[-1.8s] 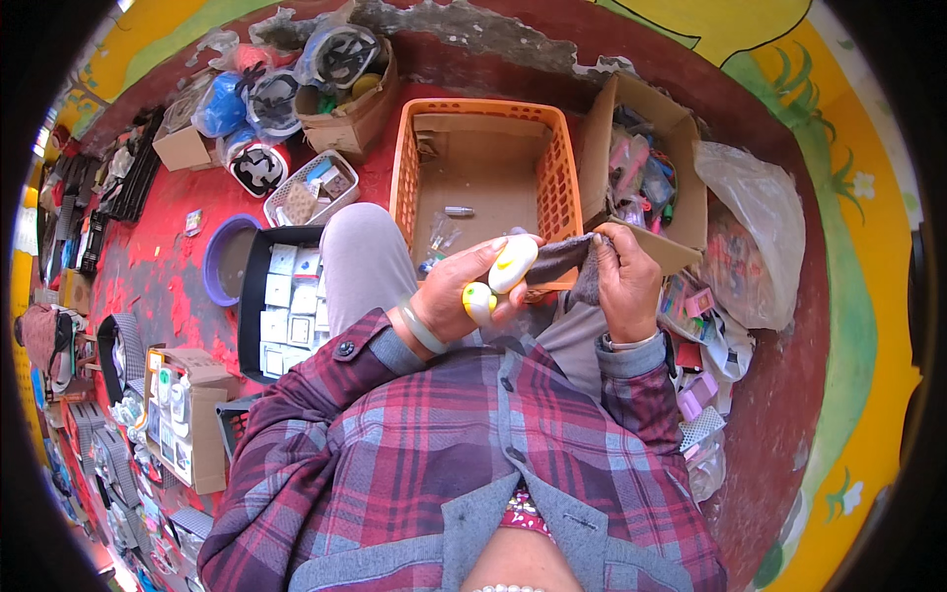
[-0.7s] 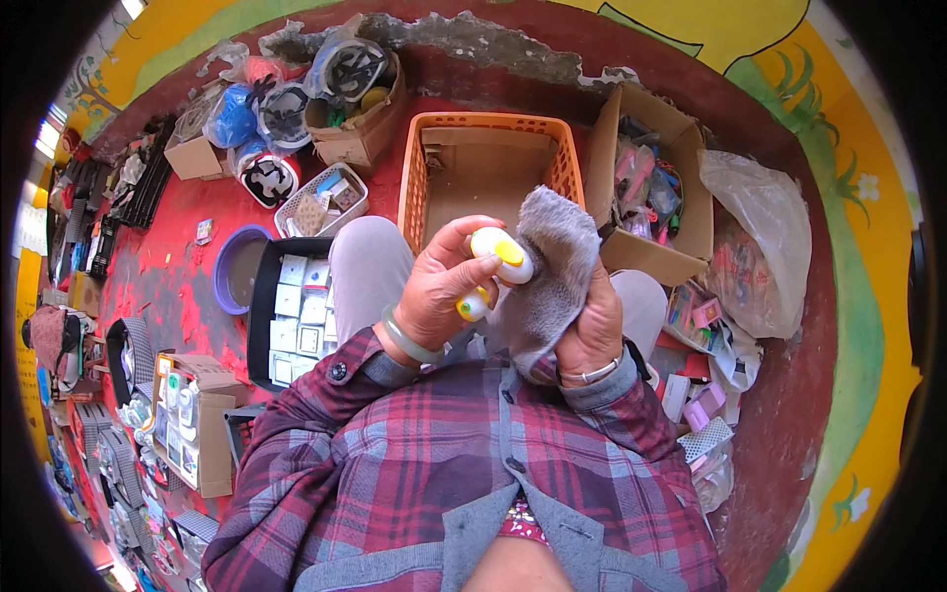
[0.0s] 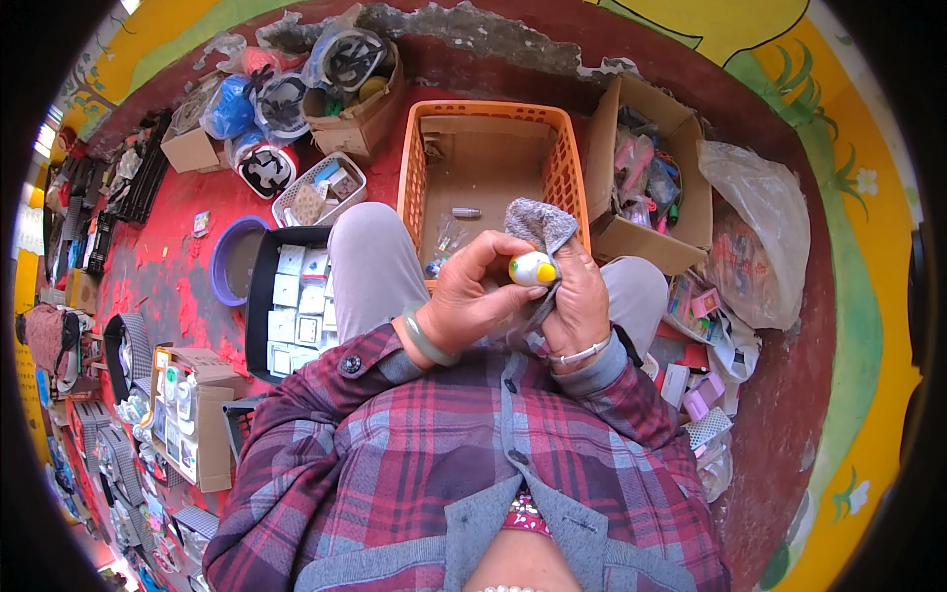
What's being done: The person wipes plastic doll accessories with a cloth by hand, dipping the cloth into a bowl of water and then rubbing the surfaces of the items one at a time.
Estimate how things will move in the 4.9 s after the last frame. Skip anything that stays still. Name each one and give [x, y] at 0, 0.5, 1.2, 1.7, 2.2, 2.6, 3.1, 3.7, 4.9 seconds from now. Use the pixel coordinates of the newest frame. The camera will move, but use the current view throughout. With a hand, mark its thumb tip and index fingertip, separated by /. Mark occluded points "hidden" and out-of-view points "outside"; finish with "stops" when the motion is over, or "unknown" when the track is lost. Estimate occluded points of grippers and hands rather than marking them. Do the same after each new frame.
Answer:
white and yellow plastic doll accessories: [531, 269] [508, 271] [507, 270] [523, 267] [528, 292] [529, 299] [527, 301] [527, 304] [519, 273]
grey cloth: [542, 231] [527, 243] [525, 239] [536, 242] [540, 253] [541, 261] [543, 266] [544, 269] [547, 257]
left hand: [534, 297]/[530, 251] [525, 286]/[514, 256] [529, 282]/[510, 254] [527, 289]/[521, 256] [521, 311]/[527, 271] [521, 319]/[528, 280] [521, 318]/[530, 280] [519, 323]/[530, 283] [506, 285]/[510, 248]
right hand: [563, 229]/[535, 211] [528, 251]/[511, 237] [528, 254]/[515, 231] [543, 243]/[527, 228] [548, 277]/[525, 247] [545, 283]/[519, 257] [548, 290]/[519, 262] [547, 290]/[519, 265] [562, 238]/[534, 232]

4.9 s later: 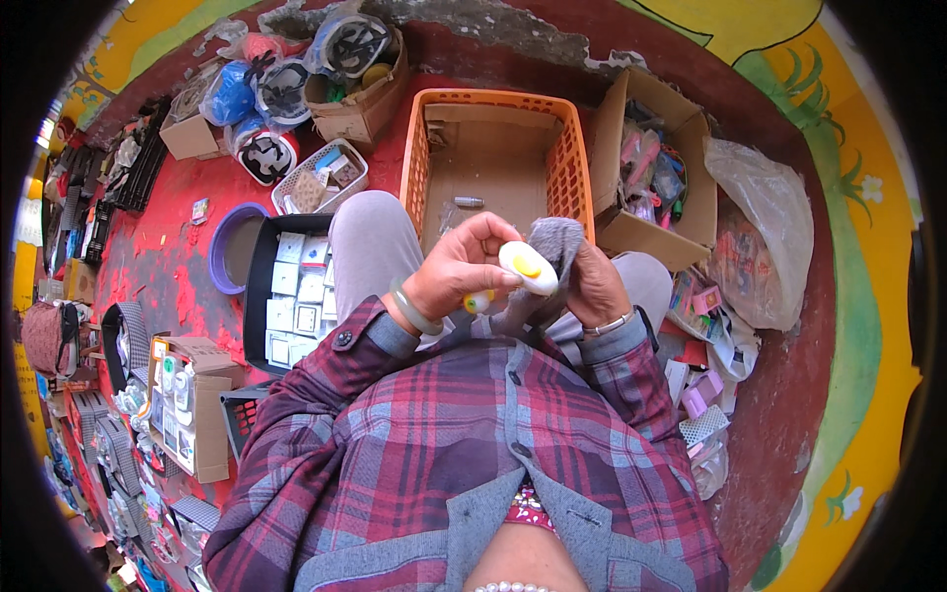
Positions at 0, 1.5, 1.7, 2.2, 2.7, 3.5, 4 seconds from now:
white and yellow plastic doll accessories: [527, 268] [520, 260] [521, 257] [513, 239] [505, 242] [518, 279] [541, 263]
left hand: [513, 280]/[518, 242] [534, 280]/[527, 250] [529, 276]/[526, 247] [506, 246]/[512, 214] [487, 229]/[506, 217] [522, 244]/[538, 248] [536, 275]/[556, 257]
right hand: [571, 233]/[541, 226] [541, 254]/[527, 238] [549, 249]/[531, 241] [599, 228]/[570, 217] [587, 238]/[572, 216] [534, 265]/[537, 233] [581, 232]/[556, 230]

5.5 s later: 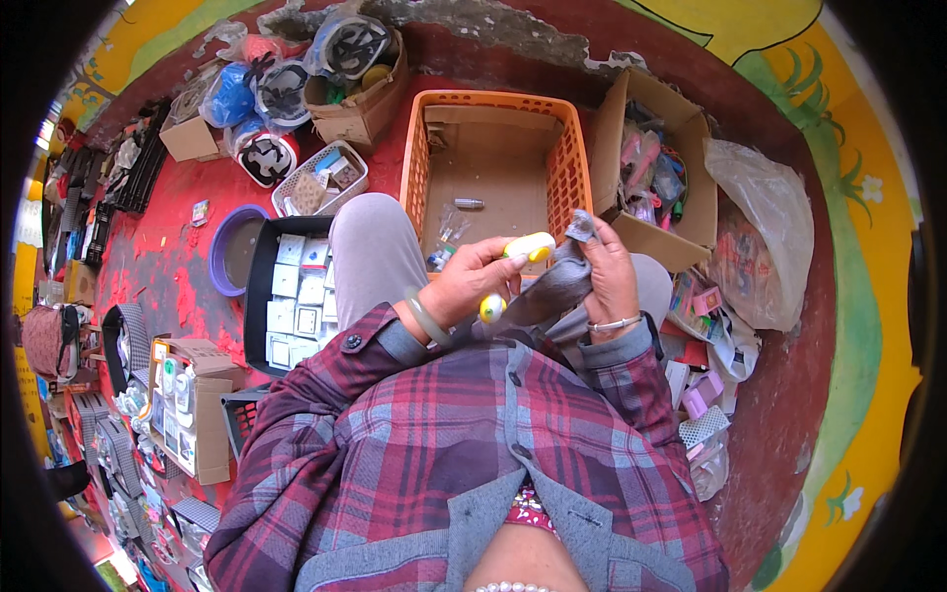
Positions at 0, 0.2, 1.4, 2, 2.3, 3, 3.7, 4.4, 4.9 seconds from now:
white and yellow plastic doll accessories: [528, 249] [524, 238] [518, 259] [526, 243] [501, 220] [490, 213] [505, 226] [523, 252] [525, 265]
grey cloth: [559, 278] [572, 272] [533, 269] [557, 290] [579, 272] [615, 295] [580, 253] [575, 273] [572, 279]
left hand: [520, 258]/[535, 250] [514, 246]/[533, 238] [524, 266]/[539, 249] [514, 252]/[532, 240] [469, 214]/[506, 222] [457, 210]/[495, 213] [481, 229]/[514, 222] [522, 258]/[542, 245] [526, 269]/[544, 257]
right hand: [580, 232]/[575, 212] [585, 241]/[584, 219] [550, 259]/[543, 238] [571, 237]/[565, 217] [597, 211]/[593, 190] [623, 233]/[602, 253] [615, 206]/[572, 202] [529, 236]/[533, 228] [529, 256]/[534, 244]

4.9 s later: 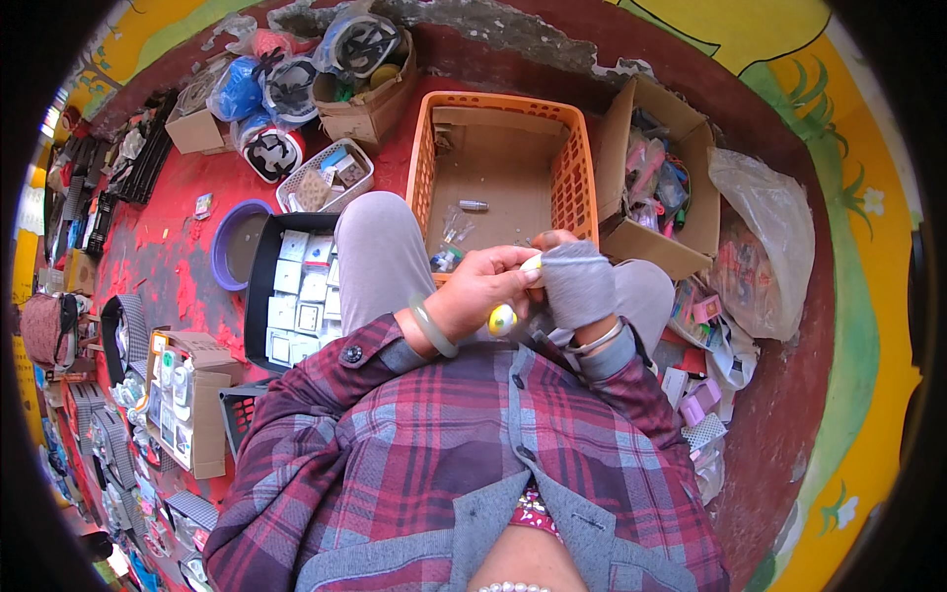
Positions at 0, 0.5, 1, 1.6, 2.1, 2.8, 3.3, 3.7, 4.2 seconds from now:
white and yellow plastic doll accessories: [531, 268] [543, 276] [542, 282] [539, 282] [534, 254] [542, 287] [533, 289] [525, 284] [535, 265]
left hand: [533, 272]/[550, 260] [540, 285]/[557, 266] [540, 294]/[553, 268] [538, 292]/[551, 269] [519, 254]/[538, 246] [535, 290]/[550, 287] [539, 299]/[551, 277] [534, 294]/[542, 266] [536, 274]/[543, 251]
right hand: [535, 259]/[540, 247] [542, 256]/[542, 261] [544, 245]/[540, 259] [545, 250]/[546, 258] [582, 226]/[552, 217] [552, 255]/[557, 253] [542, 271]/[549, 265] [531, 261]/[537, 260] [544, 252]/[546, 259]

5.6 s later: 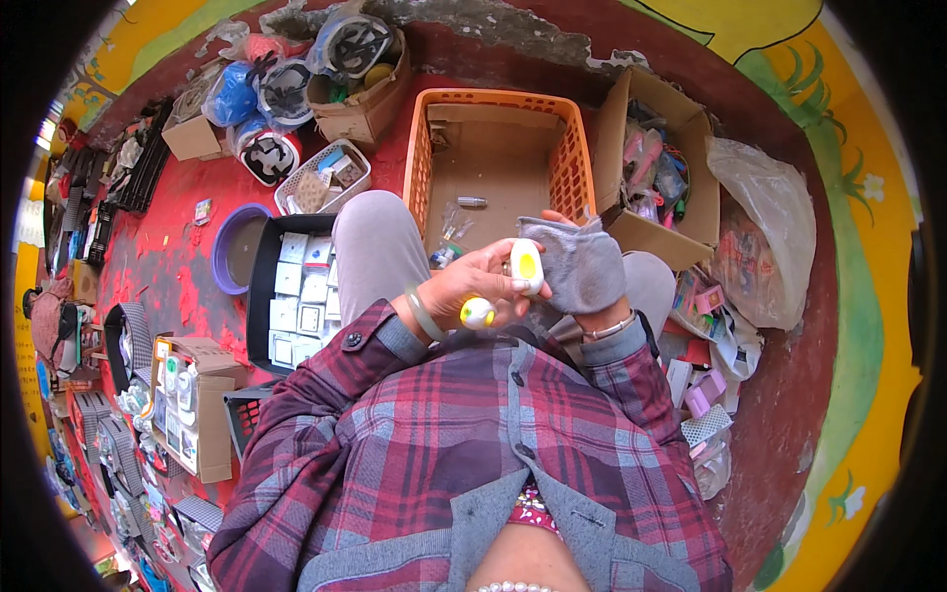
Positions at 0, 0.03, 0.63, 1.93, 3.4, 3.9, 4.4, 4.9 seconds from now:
white and yellow plastic doll accessories: [525, 266] [528, 268] [531, 279] [493, 271] [531, 266] [503, 231] [502, 250] [504, 259]
grey cloth: [580, 266] [580, 268] [574, 271] [539, 279] [563, 256] [576, 251] [552, 265] [558, 277]
left hand: [527, 281]/[544, 247] [529, 283]/[545, 250] [537, 304]/[552, 245] [513, 310]/[512, 261] [554, 291]/[546, 252] [520, 254]/[504, 214] [529, 273]/[516, 237] [505, 255]/[506, 237]
right hand: [575, 229]/[543, 220] [561, 235]/[539, 219] [569, 231]/[537, 229] [494, 304]/[491, 272] [528, 269]/[534, 259] [580, 215]/[553, 213] [515, 255]/[517, 245] [548, 233]/[517, 236]

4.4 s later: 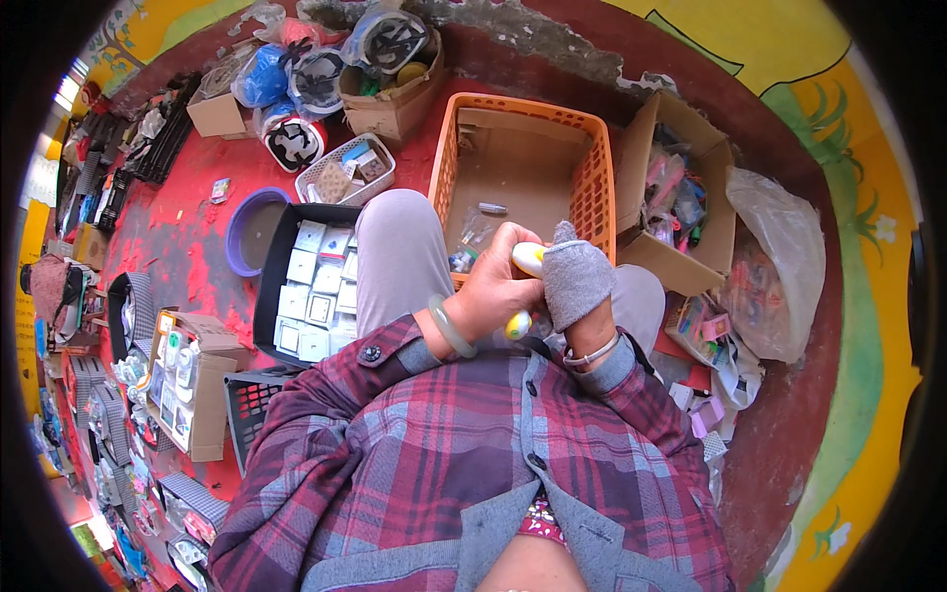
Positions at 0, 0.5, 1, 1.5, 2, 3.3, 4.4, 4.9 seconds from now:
grey cloth: [574, 278] [580, 291] [584, 282] [587, 280] [594, 281] [580, 291] [583, 285] [592, 272]
left hand: [554, 284]/[543, 248] [532, 265]/[533, 246] [543, 284]/[548, 258] [542, 288]/[545, 251] [538, 274]/[546, 249] [540, 282]/[548, 266] [542, 257]/[553, 259] [521, 239]/[556, 260]
right hand: [539, 266]/[542, 255] [574, 247]/[543, 247] [577, 252]/[563, 235] [577, 241]/[561, 246] [607, 235]/[576, 233] [569, 273]/[552, 259] [579, 246]/[564, 245] [599, 245]/[571, 233]

